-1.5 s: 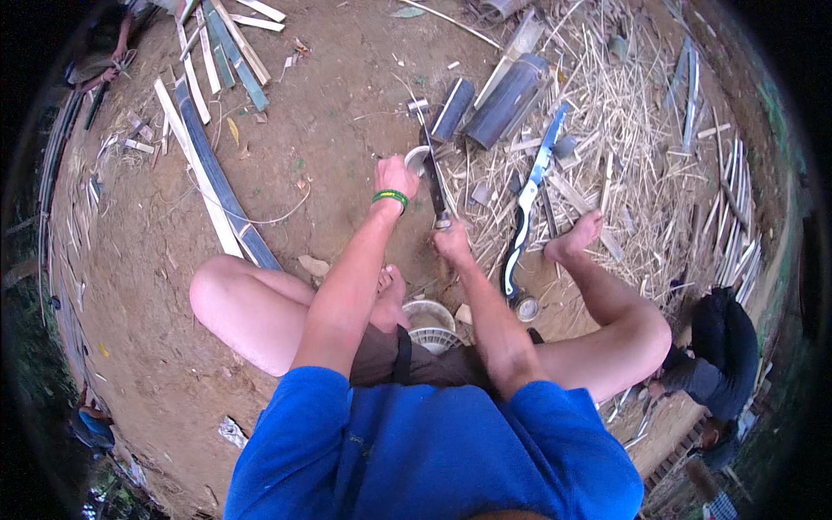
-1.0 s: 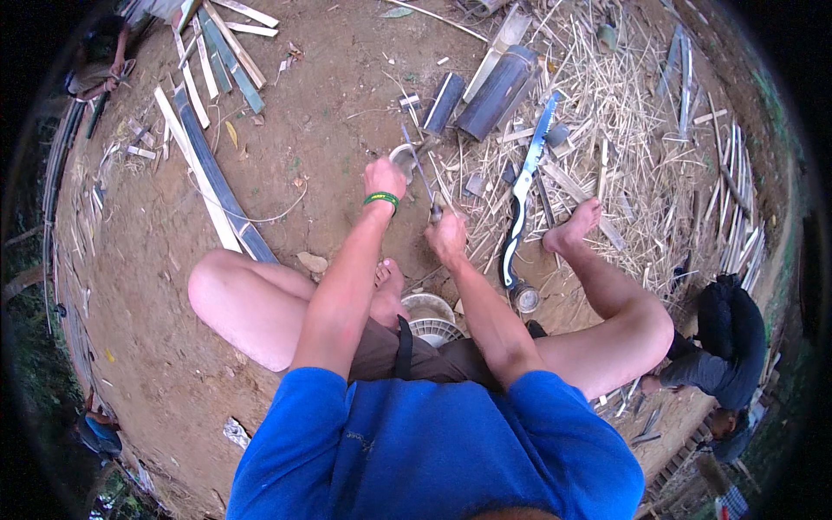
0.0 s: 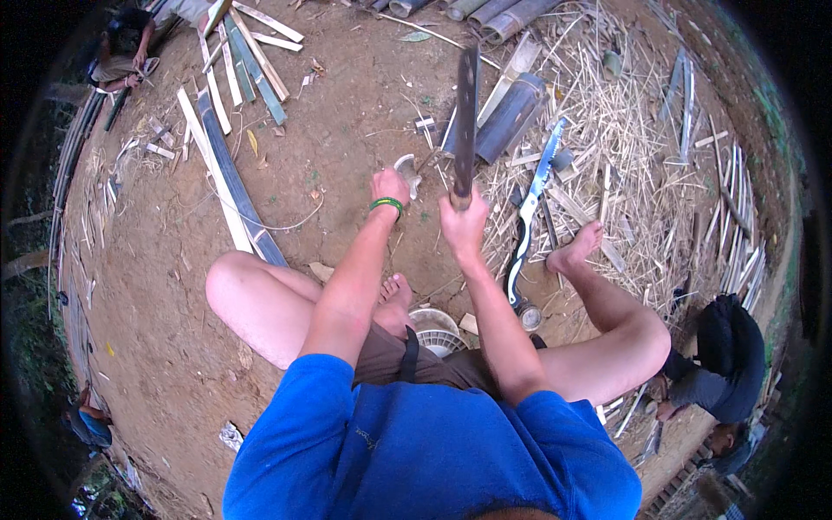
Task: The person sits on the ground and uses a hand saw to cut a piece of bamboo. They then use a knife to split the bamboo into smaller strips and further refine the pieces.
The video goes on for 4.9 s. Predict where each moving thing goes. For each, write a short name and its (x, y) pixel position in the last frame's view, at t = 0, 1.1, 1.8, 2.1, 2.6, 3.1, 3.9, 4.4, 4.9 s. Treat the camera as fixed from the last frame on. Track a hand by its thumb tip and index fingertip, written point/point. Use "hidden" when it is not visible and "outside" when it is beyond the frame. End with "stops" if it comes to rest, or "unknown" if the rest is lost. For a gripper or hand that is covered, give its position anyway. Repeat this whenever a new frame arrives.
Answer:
large knife with wooden handle: (464, 140) (441, 206) (436, 229) (439, 226) (456, 228) (457, 186) (453, 204) (444, 198) (443, 192)
left hand: (403, 176)/(400, 179) (412, 171)/(405, 169) (387, 180)/(378, 166) (391, 166)/(384, 149) (406, 166)/(396, 153) (416, 171)/(402, 158) stops
right hand: (447, 201)/(451, 194) (451, 240)/(455, 242) (434, 268)/(440, 265) (431, 260)/(434, 261) (443, 253)/(450, 262) (456, 231)/(457, 239) (450, 234)/(451, 248) (446, 232)/(449, 247) (445, 230)/(449, 240)

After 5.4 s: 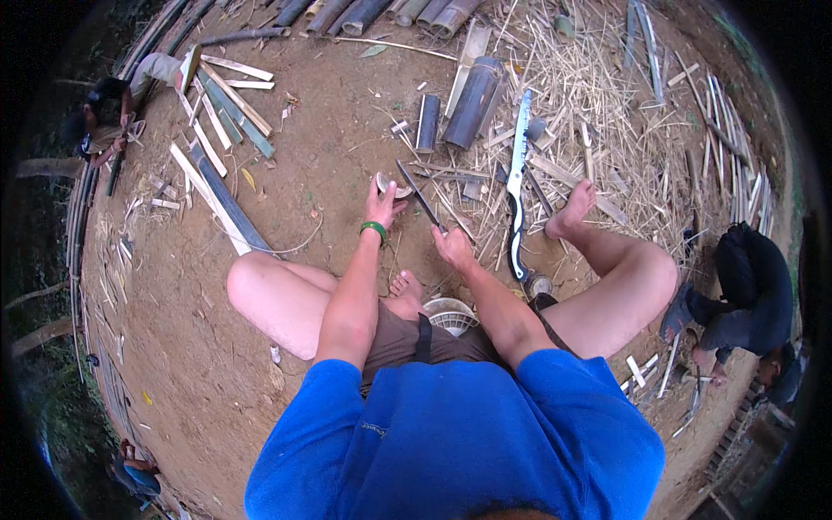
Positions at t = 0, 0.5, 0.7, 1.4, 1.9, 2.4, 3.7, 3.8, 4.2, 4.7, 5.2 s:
large knife with wooden handle: (424, 204) (439, 212) (430, 197) (440, 203) (420, 197) (415, 205) (411, 209) (407, 210) (411, 203) (409, 215) (412, 228)
left hand: (394, 181)/(379, 172) (396, 179)/(385, 173) (389, 186)/(376, 178) (381, 188)/(369, 185) (394, 186)/(382, 180) (398, 189)/(384, 182) (396, 188)/(385, 181) (395, 188)/(383, 181) (374, 196)/(368, 191) (452, 281)/(438, 260) (451, 276)/(443, 273)
right hand: (431, 225)/(444, 239) (445, 231)/(450, 246) (439, 214)/(447, 231) (448, 219)/(457, 241) (432, 231)/(444, 243) (427, 240)/(440, 249) (428, 242)/(445, 249) (425, 243)/(445, 249) (419, 240)/(431, 252) (412, 246)/(433, 257) (437, 157)/(462, 165)

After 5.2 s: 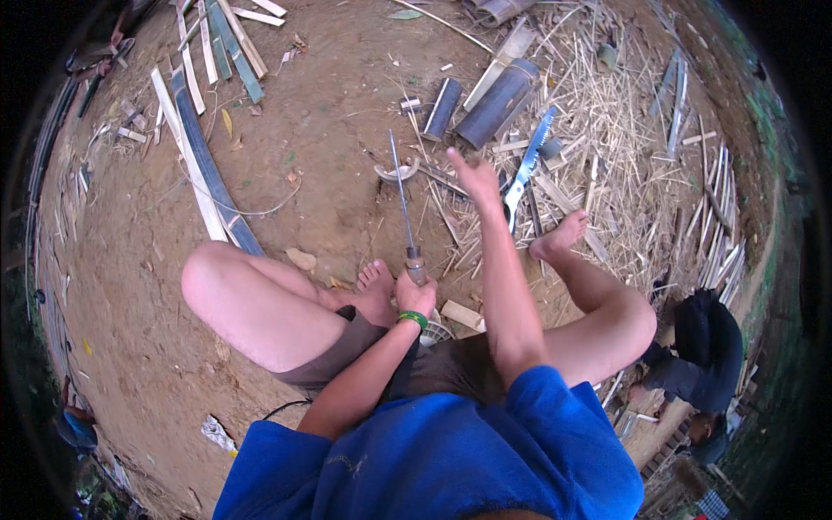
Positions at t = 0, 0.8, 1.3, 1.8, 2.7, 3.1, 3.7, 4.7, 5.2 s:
large knife with wooden handle: (406, 218) (414, 207) (417, 193) (422, 208) (412, 225) (384, 168) (377, 176) (409, 181) (437, 189)
thick dark bamboo tube: (497, 104) (487, 35) (407, 64) (392, 114) (420, 190) (630, 50) (581, 58) (486, 133) (486, 133)
left hand: (435, 279)/(427, 273) (432, 271)/(425, 268) (420, 255)/(416, 251) (420, 255)/(413, 248) (419, 259)/(413, 252) (352, 212)/(348, 204) (347, 213)/(343, 207) (393, 188)/(378, 163) (377, 156)/(378, 146)
right hand: (457, 153)/(476, 166) (501, 116)/(537, 74) (462, 185)/(499, 92) (458, 195)/(470, 107) (457, 247)/(488, 189) (561, 130)/(621, 83) (509, 158)/(572, 112) (407, 204)/(413, 216) (435, 219)/(441, 224)

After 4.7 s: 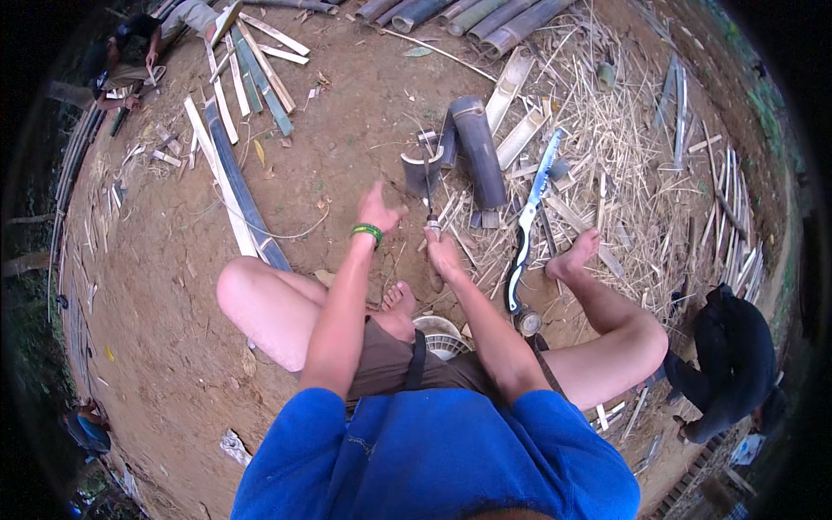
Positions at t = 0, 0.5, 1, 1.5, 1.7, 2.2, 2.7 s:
large knife with wooden handle: (430, 208) (456, 214) (447, 184) (436, 211) (434, 212) stops
short curved bamboo piece: (420, 172) (414, 185) (413, 192) (410, 202) (407, 200) (405, 198) (412, 197)
left hand: (415, 214)/(401, 191) (400, 184)/(400, 175) (411, 191)/(405, 183) (416, 193)/(412, 186) (413, 192)/(409, 186) (414, 192)/(409, 187) (396, 190)/(387, 187)
right hand: (428, 229)/(435, 241) (455, 242)/(460, 247) (442, 232)/(454, 234) (439, 264)/(454, 264) (436, 266)/(451, 268) (431, 266)/(446, 272) (431, 263)/(444, 266)

